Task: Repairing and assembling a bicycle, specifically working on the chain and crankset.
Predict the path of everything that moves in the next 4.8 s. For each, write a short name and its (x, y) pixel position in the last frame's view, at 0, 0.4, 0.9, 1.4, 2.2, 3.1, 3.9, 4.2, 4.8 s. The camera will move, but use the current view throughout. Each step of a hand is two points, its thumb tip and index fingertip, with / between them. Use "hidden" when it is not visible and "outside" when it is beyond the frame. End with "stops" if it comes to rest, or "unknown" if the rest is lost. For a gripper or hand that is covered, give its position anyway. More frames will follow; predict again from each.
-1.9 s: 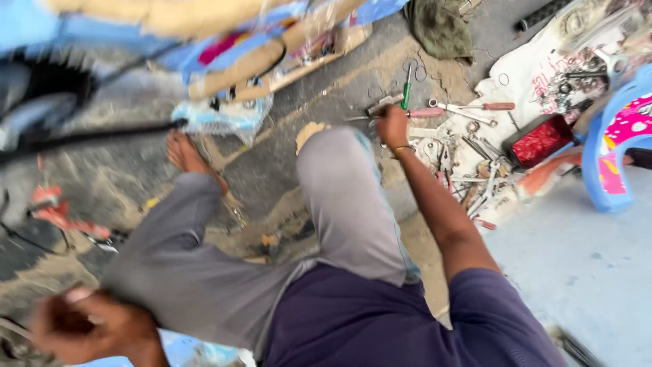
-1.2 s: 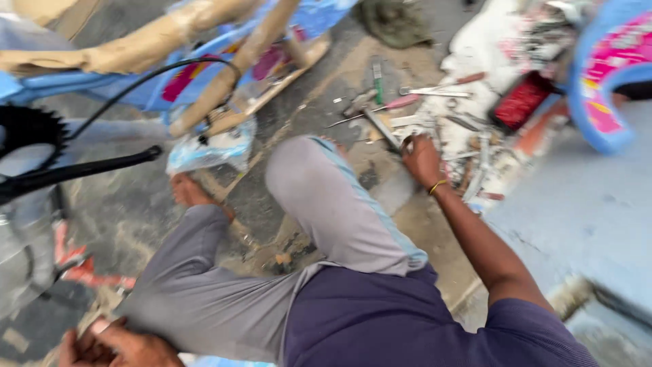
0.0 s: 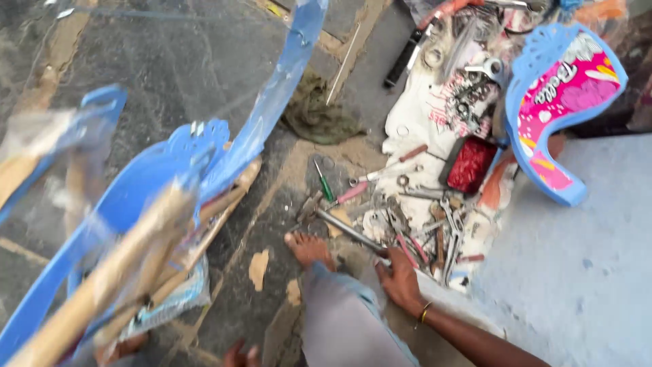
metal-handled hammer: (346, 229) (331, 202) stops
bicycle chain: (464, 46) (440, 21) (465, 33) (447, 53) outside outside outside outside outside
clear plastic packet with red print: (464, 46) (441, 22) (467, 34) (451, 55) outside outside outside outside outside
left hand: (265, 321)/(255, 316) (317, 146)/(318, 114) (313, 148)/(319, 116) (322, 153)/(323, 123) outside/(230, 365) (183, 362)/(189, 347) outside outside outside
right hand: (380, 255)/(385, 245) (443, 45)/(447, 32) (476, 2)/(486, 15) (481, 65)/(477, 76) (253, 359)/(270, 350) outside (244, 347)/outside (238, 350)/outside outside

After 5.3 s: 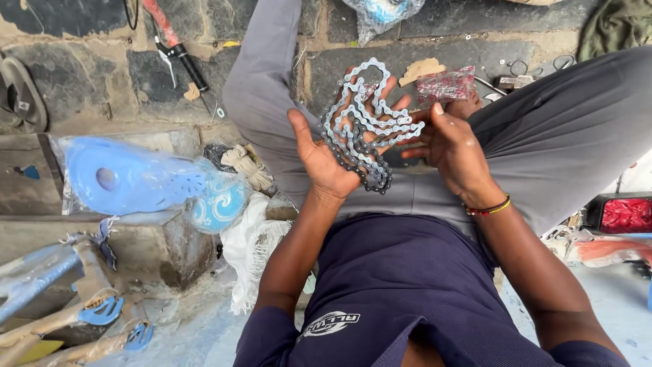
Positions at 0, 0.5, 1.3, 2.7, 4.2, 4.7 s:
bicycle chain: (367, 124) (361, 128) (394, 117) (391, 98) (388, 92) (386, 89)
left hand: (285, 109)/(356, 69) (326, 136)/(357, 86) (414, 138)/(417, 115) (340, 84)/(350, 85) (347, 86)/(349, 88) (345, 87)/(346, 90)
right hand: (440, 105)/(410, 119) (467, 91)/(474, 90) (413, 113)/(423, 84) unknown

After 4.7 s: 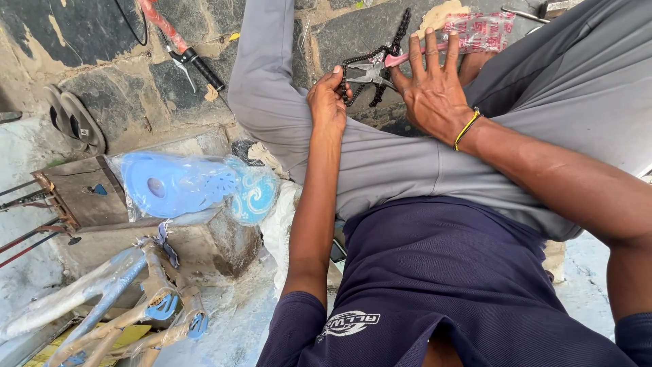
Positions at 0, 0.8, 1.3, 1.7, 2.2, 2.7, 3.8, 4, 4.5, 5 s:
bicycle chain: (383, 59) (373, 62) (335, 98) (325, 120) (322, 123) (328, 109) (341, 114) (355, 100) (363, 108) (361, 104)
pink-handled pliers: (380, 71) (399, 59) (432, 93) (410, 150) (418, 145) (438, 51) outside stops
left hand: (338, 68)/(341, 70) (341, 74)/(332, 54) (320, 105)/(319, 91) (316, 129)/(318, 110) (314, 132)/(318, 115) (315, 122)/(317, 105) (324, 145)/(322, 120) (309, 157)/(305, 125) (311, 156)/(301, 126) (308, 155)/(296, 127)
right hand: (407, 93)/(394, 64) (418, 96)/(411, 74) (414, 145)/(404, 118) (407, 224)/(367, 204) (419, 216)/(389, 202) (417, 84)/(434, 80) (350, 106)/(342, 109) (333, 144)/(333, 134) (323, 150)/(326, 144) (325, 149)/(322, 139)

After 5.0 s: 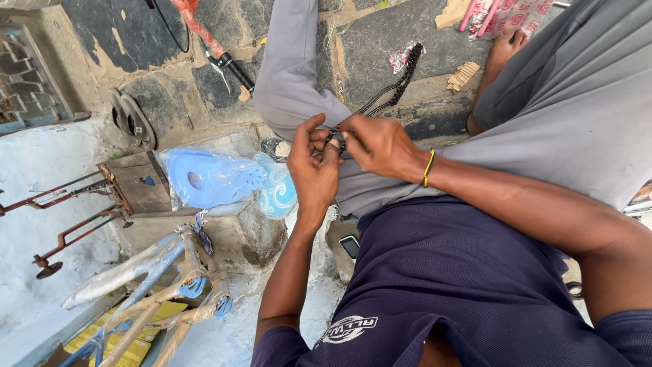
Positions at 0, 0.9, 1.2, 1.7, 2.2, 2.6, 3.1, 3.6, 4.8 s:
bicycle chain: (387, 95) (344, 127) (362, 104) outside outside outside outside outside outside
left hand: (334, 143)/(324, 116) (304, 129)/(300, 115) (103, 130)/outside unknown
right hand: (350, 138)/(348, 128) (360, 120)/(368, 112) outside outside outside outside outside outside (404, 50)/(395, 47)

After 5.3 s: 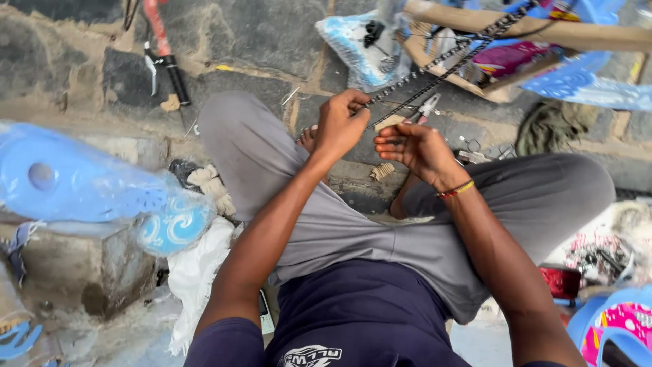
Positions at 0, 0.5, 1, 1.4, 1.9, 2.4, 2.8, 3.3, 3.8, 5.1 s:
bicycle chain: (433, 73) (435, 77) (439, 89) (438, 81) (442, 85) (433, 80) (428, 84) (418, 91) (408, 92) (462, 61)
left hand: (363, 110)/(365, 99) (379, 129)/(382, 111) (386, 138)/(395, 119) (387, 138)/(393, 117) (387, 138)/(397, 116) (381, 131)/(383, 116) (382, 130)/(385, 117) (373, 128)/(371, 118) (364, 137)/(359, 124) (377, 111)/(377, 101)
right hand: (399, 127)/(382, 135) (398, 128)/(387, 117) (399, 128)/(389, 113) (400, 128)/(389, 116) (400, 127)/(388, 117) (395, 128)/(394, 125) (391, 133)/(395, 131) (401, 130)/(405, 128) (390, 136)/(393, 133) (413, 132)/(402, 126)

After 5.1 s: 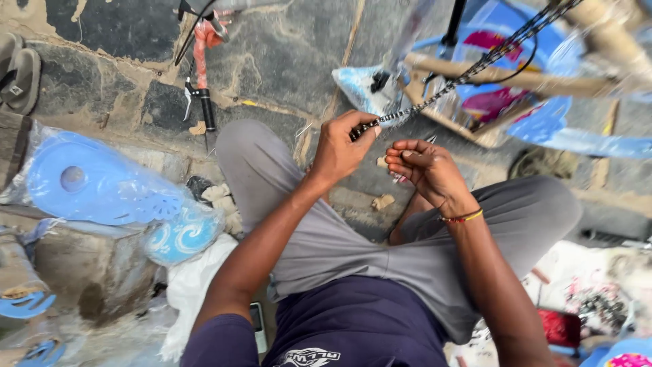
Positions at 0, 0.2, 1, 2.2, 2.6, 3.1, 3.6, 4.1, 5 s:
bicycle chain: (448, 89) (447, 75) (429, 100) (439, 102) (438, 111) (429, 112) (427, 106) (427, 112) (424, 115)
left hand: (373, 128)/(373, 120) (379, 127)/(376, 119) (378, 152)/(381, 148) (377, 146)/(379, 149) (371, 149)/(381, 151) (370, 148)/(379, 148) (374, 147)/(382, 145) stops
right hand: (406, 152)/(397, 145) (416, 133)/(410, 128) (389, 147)/(392, 143) (393, 150)/(395, 136) (395, 156)/(391, 148) (388, 157)/(392, 149) (391, 150)/(398, 144) (394, 149)/(397, 143) (394, 151)/(392, 150)

